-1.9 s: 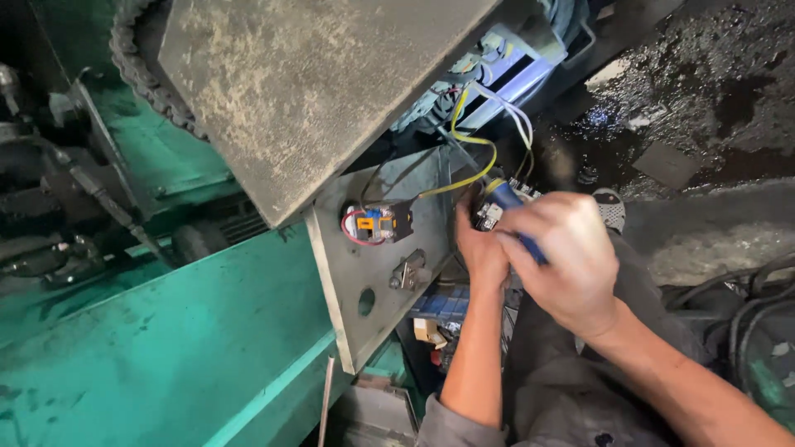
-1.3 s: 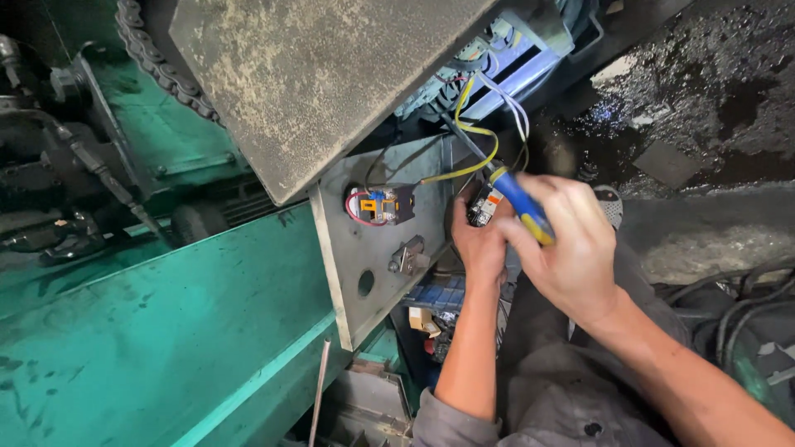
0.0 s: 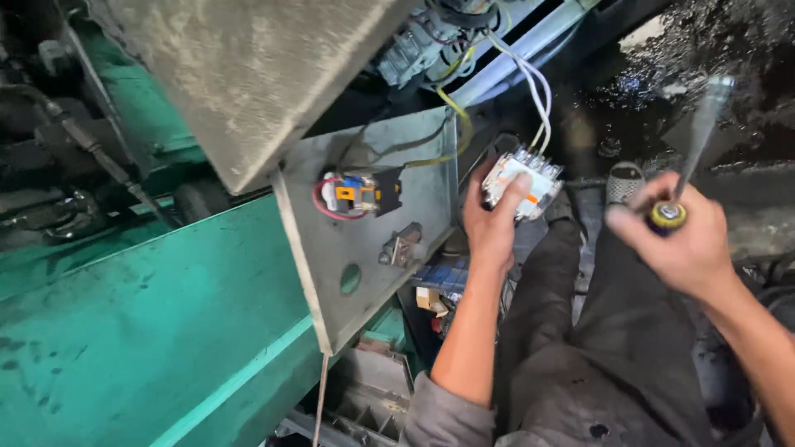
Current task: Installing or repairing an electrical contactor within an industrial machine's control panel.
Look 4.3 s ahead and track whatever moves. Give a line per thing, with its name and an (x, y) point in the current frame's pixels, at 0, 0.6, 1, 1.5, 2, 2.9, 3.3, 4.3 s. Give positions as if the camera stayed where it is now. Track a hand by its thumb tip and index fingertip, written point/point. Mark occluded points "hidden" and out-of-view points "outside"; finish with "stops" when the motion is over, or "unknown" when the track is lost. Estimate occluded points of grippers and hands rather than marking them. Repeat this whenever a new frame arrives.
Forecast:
blue and yellow screwdriver: (681, 189) (560, 59) (548, 58) (547, 65) (559, 71) (551, 116) (527, 70) (483, 65)
black and white contactor with orange labels: (519, 186) (494, 222) (485, 222) (482, 223) (477, 225) (484, 220) (484, 219) (474, 221)
loose pale wire: hidden (521, 2) (497, 26) (498, 37) (501, 39) (496, 80) (474, 44) (455, 58)
left hand: (522, 182)/(501, 159) (508, 215)/(455, 192) (491, 216)/(450, 193) (485, 219)/(449, 193) (467, 221)/(455, 198) (481, 216)/(459, 196) (484, 213)/(458, 191) (473, 213)/(452, 193)
right hand: (620, 212)/(647, 193) (513, 46)/(516, 35) (488, 47)/(497, 33) (496, 56)/(503, 56) (505, 72)/(509, 70) (510, 86)/(518, 86) (482, 51)/(489, 52) (456, 52)/(474, 46)

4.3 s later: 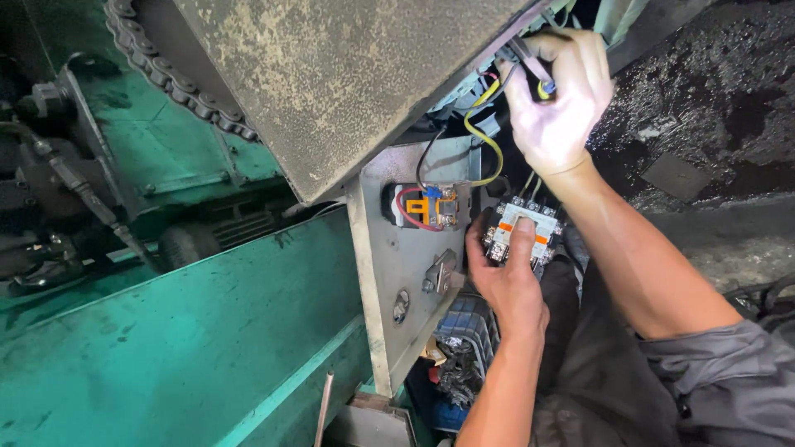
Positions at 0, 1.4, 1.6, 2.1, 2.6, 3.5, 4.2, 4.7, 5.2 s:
blue and yellow screwdriver: (539, 77) (533, 87) (520, 100) (519, 91) (519, 89) (525, 68) (544, 75) (547, 76) (550, 77)
black and white contactor with orange labels: (522, 235) (520, 234) (522, 235) (524, 233) (525, 234) (532, 184) (506, 147) (513, 148) (511, 141)
left hand: (523, 225)/(494, 208) (521, 224)/(496, 207) (524, 224)/(496, 207) (524, 224)/(500, 205) (529, 224)/(497, 204) (562, 186)/(504, 139) (523, 141)/(493, 115) (529, 142)/(498, 113) (533, 131)/(494, 100)
right hand: (511, 66)/(533, 58) (506, 73)/(515, 59) (506, 76)/(513, 59) (507, 81)/(511, 61) (509, 81)/(513, 58) (488, 69)/(506, 52) (511, 85)/(514, 81) (520, 85)/(508, 83) (523, 88)/(514, 83)

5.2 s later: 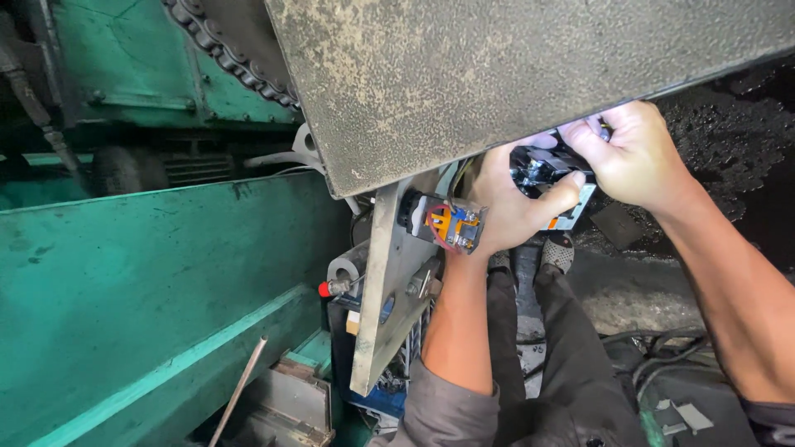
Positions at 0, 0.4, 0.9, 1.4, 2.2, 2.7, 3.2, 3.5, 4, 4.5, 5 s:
blue and yellow screwdriver: (598, 127) (606, 126) (629, 127) (617, 130) (611, 133) (607, 145) (629, 128) (630, 137) (621, 144) hidden hidden
black and white contactor with orange labels: (551, 183) (552, 195) (553, 191) (560, 201) (552, 193) (553, 202) (554, 201) (560, 201) (558, 203) (554, 219) (547, 220)
left hand: (578, 181)/(545, 136) (578, 191)/(534, 126) (580, 192)/(544, 139) (584, 198)/(556, 155) (578, 201)/(555, 144) (580, 213)/(562, 158) (563, 220)/(549, 163) (562, 217)/(550, 165) (560, 200)/(546, 148) (564, 189)/(553, 144) (532, 179)/(528, 154)
right hand: (568, 129)/(559, 120) (568, 128)/(579, 148) (576, 114)/(587, 96) (578, 106)/(590, 108) (596, 114)/(602, 131) (582, 124)/(578, 123) (606, 99)/(603, 108) (605, 107)/(610, 120) (604, 119)/(601, 127) (586, 133)/(575, 127) (564, 122)/(571, 123)

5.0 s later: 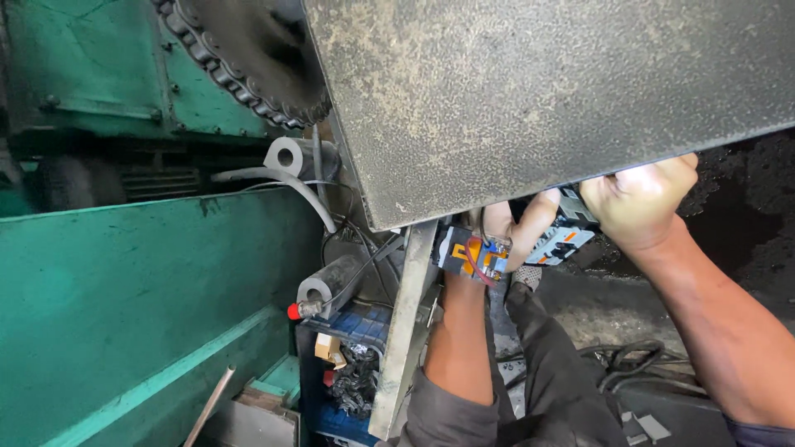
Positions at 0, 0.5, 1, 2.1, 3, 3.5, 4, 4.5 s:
blue and yellow screwdriver: hidden hidden (659, 165) (601, 188) (635, 217) (604, 202) (586, 211) (599, 185)
black and white contactor with orange labels: (562, 231) (570, 242) (571, 152) stops
loose pale wire: hidden hidden hidden hidden hidden (503, 196) (527, 183) (554, 164)
left hand: (548, 190)/(543, 166) (561, 205)/(559, 187) (523, 134)/(524, 127) (530, 149)/(531, 140) (528, 155)/(529, 148) (521, 178)/(515, 169) (527, 208)/(518, 210) (545, 221)/(535, 219)
right hand: (580, 136)/(589, 136) (571, 151)/(586, 146) (605, 176)/(621, 185) (570, 156)/(601, 141) (592, 178)/(596, 172) (557, 195)/(557, 181) (554, 202)/(553, 191) (560, 179)/(565, 166)

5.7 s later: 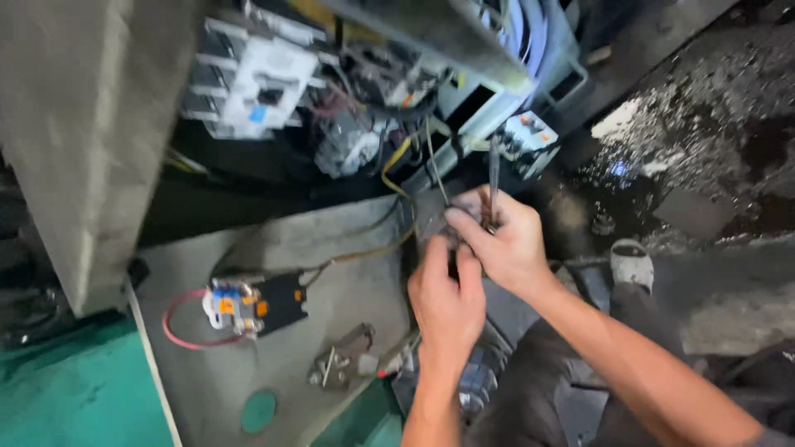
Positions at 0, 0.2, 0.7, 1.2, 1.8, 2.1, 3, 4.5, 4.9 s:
blue and yellow screwdriver: (493, 205) (511, 221) (539, 213) (500, 202) (473, 179) (444, 175) (447, 181) (498, 230) (490, 231)
loose pale wire: (436, 174) (438, 197) (475, 203) (431, 215) hidden hidden hidden (443, 223) (438, 225)
left hand: (468, 250)/(464, 252) (482, 263)/(480, 265) (445, 223)/(447, 208) (399, 204)/(385, 185) (410, 204)/(417, 206) (412, 202)/(414, 196) (402, 197)/(405, 193) (439, 271)/(464, 274) (454, 272)/(455, 273)
right hand: (458, 218)/(462, 213) (472, 231)/(465, 221) (509, 234)/(523, 241) (469, 233)/(469, 227) (424, 177)/(434, 186) (396, 176)/(397, 178) (394, 187)/(397, 190) (466, 248)/(471, 250) (461, 256)/(465, 256)

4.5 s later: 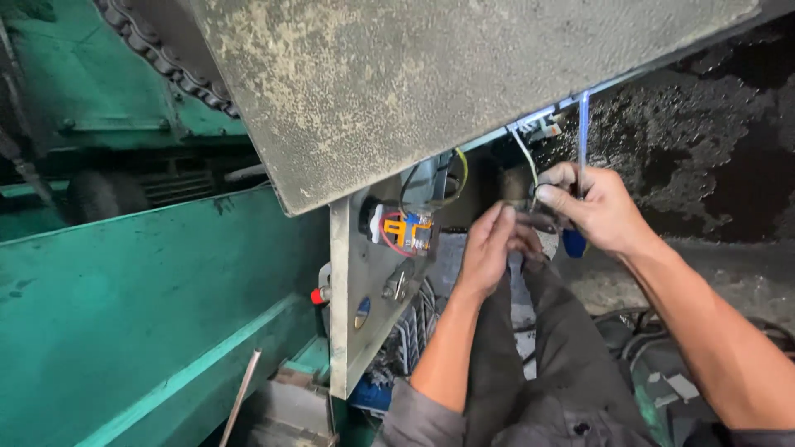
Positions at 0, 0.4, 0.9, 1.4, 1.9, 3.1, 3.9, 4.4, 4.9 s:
blue and yellow screwdriver: (580, 180) (572, 179) (613, 205) (649, 323) (652, 247) (594, 231) (578, 181) (750, 254) (713, 326)
black and white contactor with orange labels: (540, 128) (540, 128) (537, 162) (533, 200) (529, 240) (499, 248) (523, 256) (533, 263) (512, 252)
left hand: (515, 205)/(535, 213) (533, 209)/(528, 210) (535, 202)/(513, 184) (532, 174)/(525, 163) (498, 216)/(538, 228) (527, 261)/(466, 229) (546, 270)/(495, 238) (554, 282)/(485, 241) (542, 273)/(482, 229)
right hand: (543, 189)/(542, 192) (536, 196)/(536, 196) (575, 207)/(573, 206) (621, 309)/(618, 290) (617, 259)/(619, 226) (550, 232)/(552, 213) (550, 183)/(549, 171) (765, 302)/(745, 209) (784, 372)/(753, 317)

